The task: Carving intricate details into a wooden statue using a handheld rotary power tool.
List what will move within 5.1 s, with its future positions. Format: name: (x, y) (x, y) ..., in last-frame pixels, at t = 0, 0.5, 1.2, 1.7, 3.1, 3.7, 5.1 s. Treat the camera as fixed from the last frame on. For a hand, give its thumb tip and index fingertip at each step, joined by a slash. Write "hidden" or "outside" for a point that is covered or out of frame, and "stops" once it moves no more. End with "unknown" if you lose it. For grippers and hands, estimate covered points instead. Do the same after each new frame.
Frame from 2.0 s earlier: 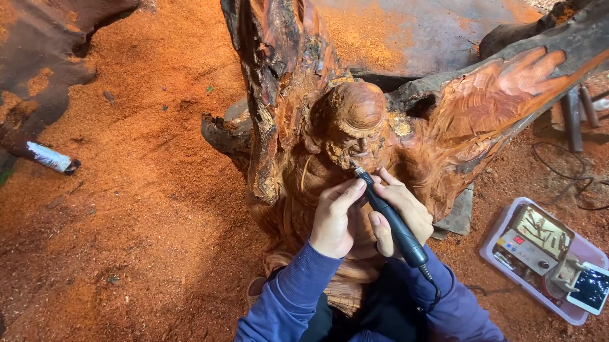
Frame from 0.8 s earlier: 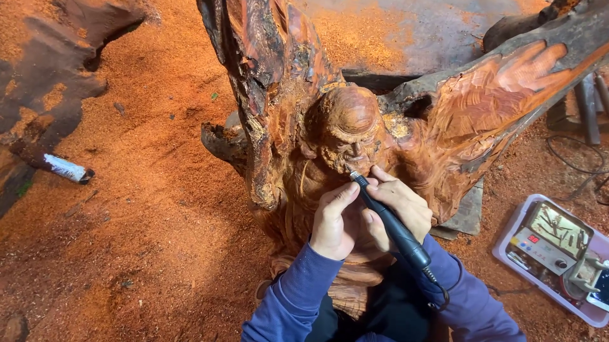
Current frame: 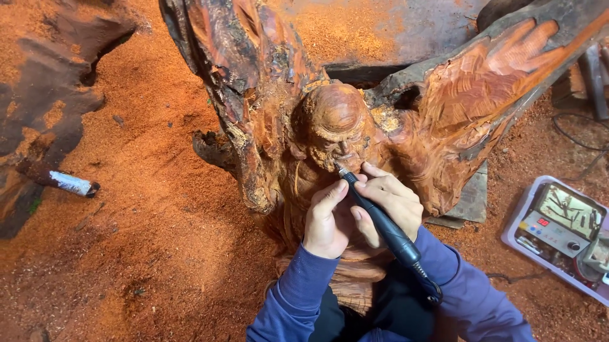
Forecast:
black corded rotary carving tool: (382, 219) (386, 219) (388, 217) (388, 217) (395, 209) (379, 222) (397, 210)
right hand: (353, 207)/(355, 186) (357, 207)/(358, 185) (360, 204)/(360, 184) (359, 205)/(359, 185) (365, 205)/(359, 180) (349, 211)/(348, 184) (367, 203)/(362, 178)

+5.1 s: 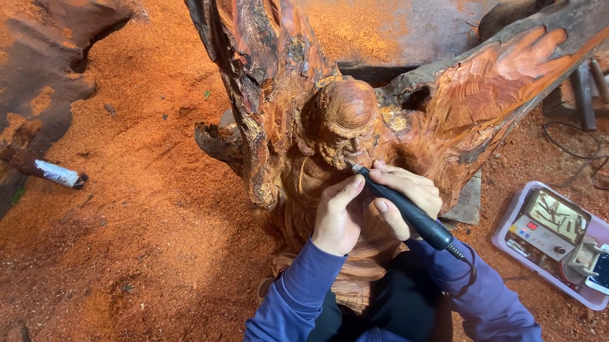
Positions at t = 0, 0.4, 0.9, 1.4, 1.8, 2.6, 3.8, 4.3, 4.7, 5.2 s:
black corded rotary carving tool: (404, 207) (409, 203) (425, 220) (442, 165) (432, 152) (412, 211) (404, 211) (382, 240) (320, 235) (354, 237)
left hand: (358, 178)/(368, 181) (361, 176)/(371, 180) (382, 187)/(388, 189) (396, 164)/(402, 158) (384, 155)/(394, 155) (368, 178)/(378, 184) (357, 177)/(371, 181) (352, 200)/(372, 203) (294, 215)/(313, 210) (330, 212)/(347, 208)
right hand: (376, 200)/(372, 175) (383, 197)/(377, 175) (391, 213)/(392, 186) (432, 166)/(405, 151) (413, 154)/(391, 139) (383, 201)/(380, 177) (373, 198)/(369, 177) (380, 226)/(368, 202) (353, 295)/(342, 268) outside/(401, 341)

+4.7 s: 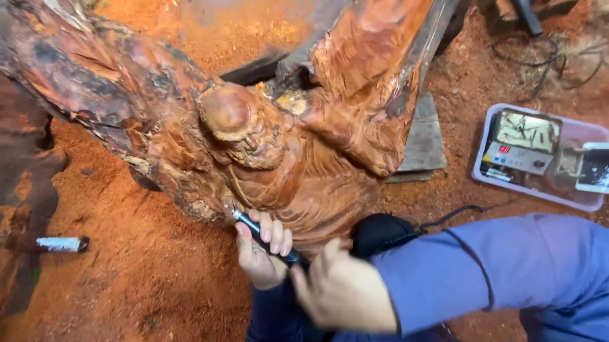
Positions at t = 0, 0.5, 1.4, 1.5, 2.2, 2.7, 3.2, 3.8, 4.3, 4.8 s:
black corded rotary carving tool: (268, 237) (302, 230) (357, 219) (362, 220) (327, 221) (313, 216) (343, 211) (292, 224) (297, 222) (305, 221)
left hand: (237, 226)/(253, 217) (271, 213)/(287, 204) (321, 196)/(338, 199) (327, 196)/(344, 199) (290, 184)/(307, 164) (276, 171)/(297, 164) (301, 177)/(312, 166) (259, 175)/(274, 186) (264, 175)/(277, 186) (274, 174)/(286, 186)
right hand: (311, 286)/(294, 264) (399, 310)/(376, 315) (362, 245)/(382, 198) (362, 239)/(375, 201) (298, 224)/(293, 194) (283, 213)/(282, 188) (308, 203)/(311, 177) (256, 214)/(257, 186) (258, 211)/(258, 186) (264, 208)/(262, 184)

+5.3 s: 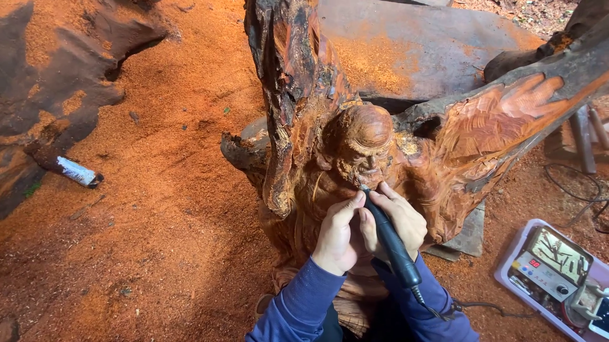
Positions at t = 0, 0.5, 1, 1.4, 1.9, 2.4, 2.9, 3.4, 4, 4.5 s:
black corded rotary carving tool: (391, 238) (392, 242) (377, 243) (407, 258) (398, 252) (397, 244) (403, 245) (387, 249) (387, 249) (399, 263)
left hand: (358, 194)/(363, 213) (361, 195)/(365, 215) (354, 190)/(361, 207) (369, 221)/(388, 204) (360, 212)/(365, 228) (357, 206)/(365, 214) (364, 205)/(371, 214) (356, 209)/(368, 214) (356, 208)/(370, 209) (376, 228)/(388, 218)
right hand: (362, 211)/(370, 195) (363, 213)/(369, 196) (351, 219)/(361, 196) (371, 239)/(377, 215) (368, 226)/(373, 209) (365, 215)/(371, 199) (372, 215)/(378, 200) (359, 221)/(367, 202) (359, 222)/(365, 203) (370, 275)/(386, 236)

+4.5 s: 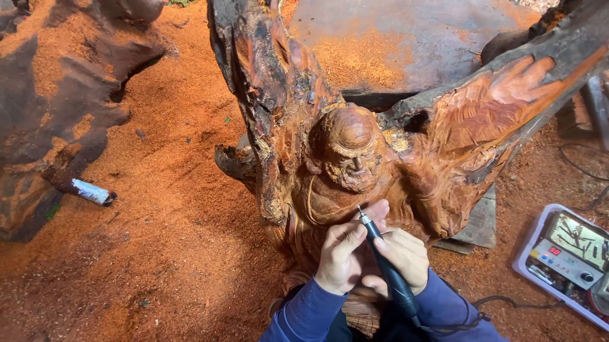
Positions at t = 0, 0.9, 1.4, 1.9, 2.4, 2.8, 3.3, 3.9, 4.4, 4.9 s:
black corded rotary carving tool: (388, 265) (386, 236) (378, 221) (389, 220) (394, 218) (397, 216) (395, 213) (393, 217) (394, 216) (405, 203)
left hand: (364, 231)/(376, 220) (373, 214)/(397, 211) (365, 199)/(386, 193) (375, 199)/(395, 195) (381, 195)/(399, 194) (385, 190)/(402, 199) (382, 191)/(399, 195) (381, 196)/(396, 190) (384, 196)/(399, 190) (390, 190)/(402, 181)
right hand: (361, 279)/(373, 239) (377, 263)/(388, 220) (368, 238)/(374, 199) (375, 239)/(385, 201) (382, 238)/(390, 198) (385, 237)/(392, 195) (388, 236)/(393, 193) (383, 238)/(392, 196) (386, 238)/(394, 196) (405, 227)/(401, 191)

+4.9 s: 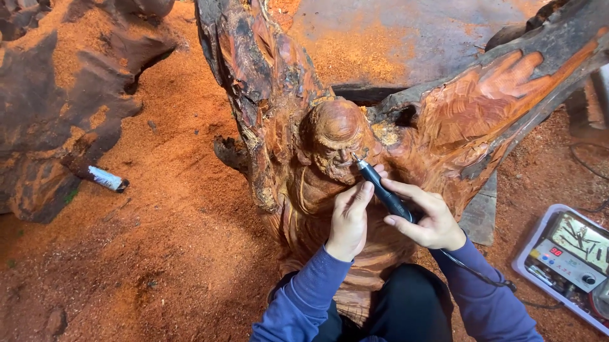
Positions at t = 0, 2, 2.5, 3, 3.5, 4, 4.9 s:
black corded rotary carving tool: (386, 194) (399, 242) (378, 240) (390, 252) (378, 227) (363, 220) (387, 201)
right hand: (387, 218)/(384, 182) (391, 263)/(415, 221) (383, 272)/(381, 230) (412, 260)/(389, 236) (351, 226)/(353, 205) (337, 216)/(339, 196) (359, 197)/(357, 182)

